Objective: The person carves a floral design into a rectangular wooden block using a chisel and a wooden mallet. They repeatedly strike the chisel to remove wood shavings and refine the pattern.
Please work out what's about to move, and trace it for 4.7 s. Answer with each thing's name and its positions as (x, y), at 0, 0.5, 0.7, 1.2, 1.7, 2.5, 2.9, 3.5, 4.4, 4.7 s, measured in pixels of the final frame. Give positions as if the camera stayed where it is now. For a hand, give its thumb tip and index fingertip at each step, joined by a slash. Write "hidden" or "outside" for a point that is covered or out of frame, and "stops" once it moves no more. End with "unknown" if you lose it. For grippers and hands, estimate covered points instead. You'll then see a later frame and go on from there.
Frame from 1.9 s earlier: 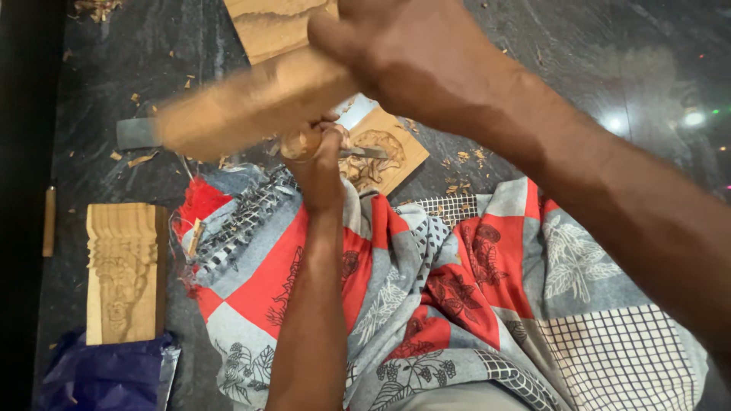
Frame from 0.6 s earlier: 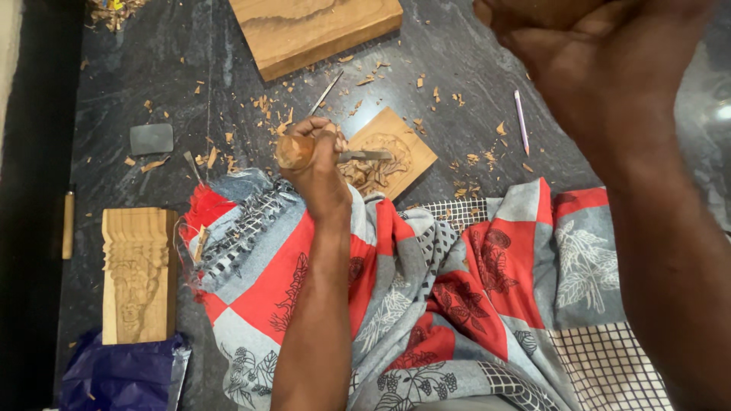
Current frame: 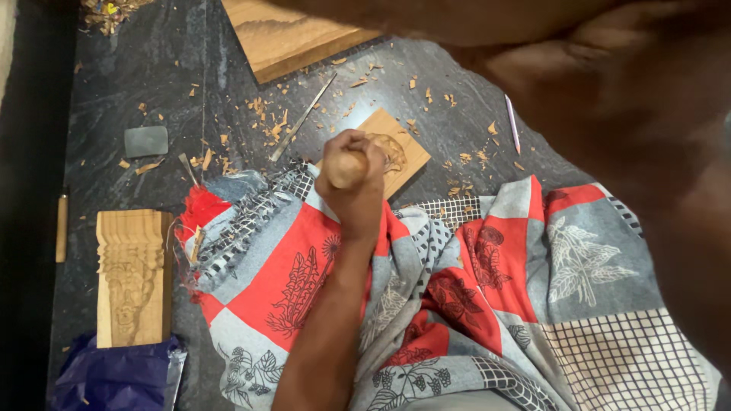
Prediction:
wooden mallet: (457, 17) (284, 123) (307, 198) (317, 207) (389, 40) (416, 20) (375, 209) (392, 218) (383, 185) (479, 102)
chisel with round wooden handle: (349, 164) (337, 172) (327, 190) (327, 181) (327, 171) (339, 165) hidden hidden hidden (274, 156)
left hand: (375, 146)/(362, 137) (357, 157)/(349, 156) (355, 160)/(336, 152) (356, 162)/(339, 147) (338, 148)/(326, 147) (361, 140)/(342, 136) (377, 160)/(360, 148) (383, 163)/(365, 147) (370, 156)/(357, 142) (298, 126)/(271, 122)
right hand: (410, 115)/(434, 104) (392, 95)/(390, 69) (367, 115)/(365, 98) (385, 134)/(375, 120) (439, 91)/(463, 46) (443, 82)/(474, 7) (430, 114)/(435, 94) (422, 132)/(416, 120) (443, 126)/(442, 105) (464, 153)/(490, 126)

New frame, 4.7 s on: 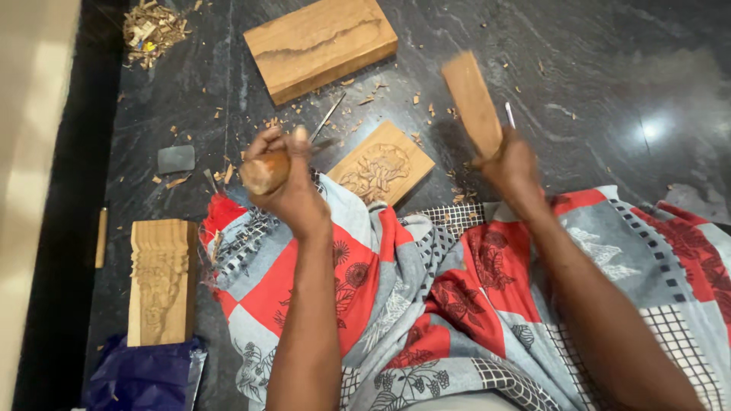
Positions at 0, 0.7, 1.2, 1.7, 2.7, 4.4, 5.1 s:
wooden mallet: (475, 108) (473, 145) (473, 145) (473, 145) (460, 149) (242, 85) (354, 103)
chisel with round wooden handle: (280, 166) (270, 167) (299, 135) (304, 134) (315, 153) (322, 153) (330, 153)
flat wooden block with floral carving: (375, 172) (369, 181) (336, 177) stops
left hand: (302, 137)/(277, 133) (286, 130)/(254, 130) (304, 98)/(280, 91) (289, 93)/(286, 99) (308, 120)/(308, 122) (333, 132)/(328, 125) (354, 131)/(339, 127)
right hand: (467, 159)/(492, 132) (401, 197)/(370, 134) (391, 194)/(388, 151) (411, 222)/(416, 147) (450, 194)/(475, 173) (333, 65)/(311, 37) (437, 101)/(431, 67)

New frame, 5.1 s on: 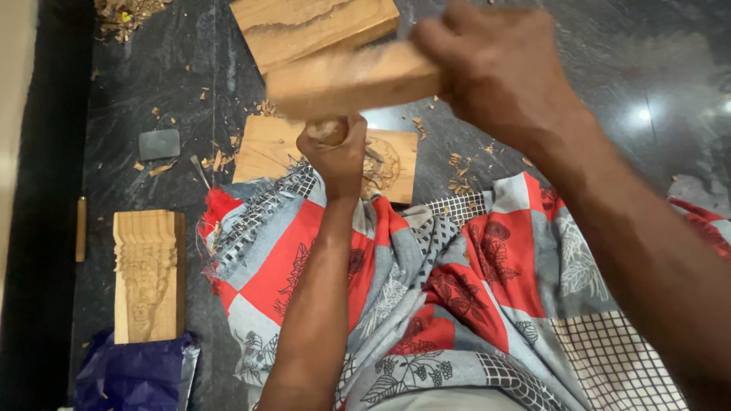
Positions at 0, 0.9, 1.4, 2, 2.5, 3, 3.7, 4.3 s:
wooden mallet: (360, 80) (484, 160) (484, 160) (482, 161) (528, 76) (426, 3) (327, 108) (323, 124)
chisel with round wooden handle: (331, 134) (320, 139) (328, 156) (355, 166) (344, 151) (333, 127) (328, 151) (331, 158)
left hand: (356, 110)/(341, 106) (334, 121)/(310, 113) (338, 137)/(326, 125) (376, 150)/(372, 138) (367, 137)/(359, 125) (351, 116)/(348, 104) (356, 130)/(347, 122) (357, 137)/(349, 131)
right hand: (445, 80)/(441, 42) (460, 188)/(469, 190) (461, 188)/(469, 188) (461, 187)/(469, 189) (496, 147)/(548, 115) (404, 71)/outside (386, 79)/(388, 54) (385, 87)/(387, 67)

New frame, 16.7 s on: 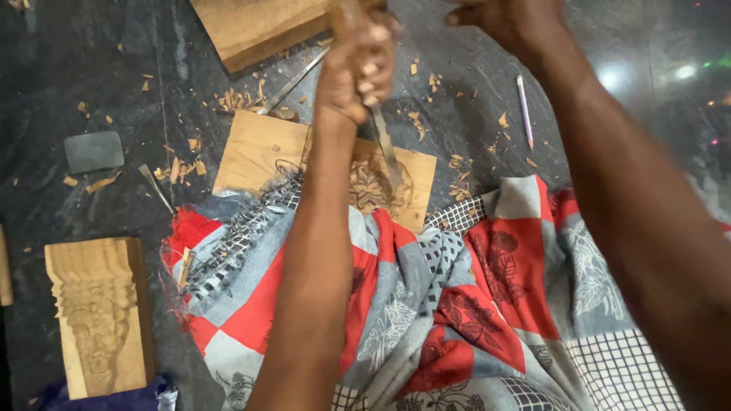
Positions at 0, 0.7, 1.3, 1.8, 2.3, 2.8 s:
chisel with round wooden handle: (368, 91) (335, 99) (352, 111) (340, 118) (314, 170) (323, 179)
left hand: (372, 30)/(376, 36) (320, 22)/(321, 44) (348, 33)/(352, 55) (343, 63)/(332, 57) (303, 138)/(286, 130) (321, 159)/(307, 144)

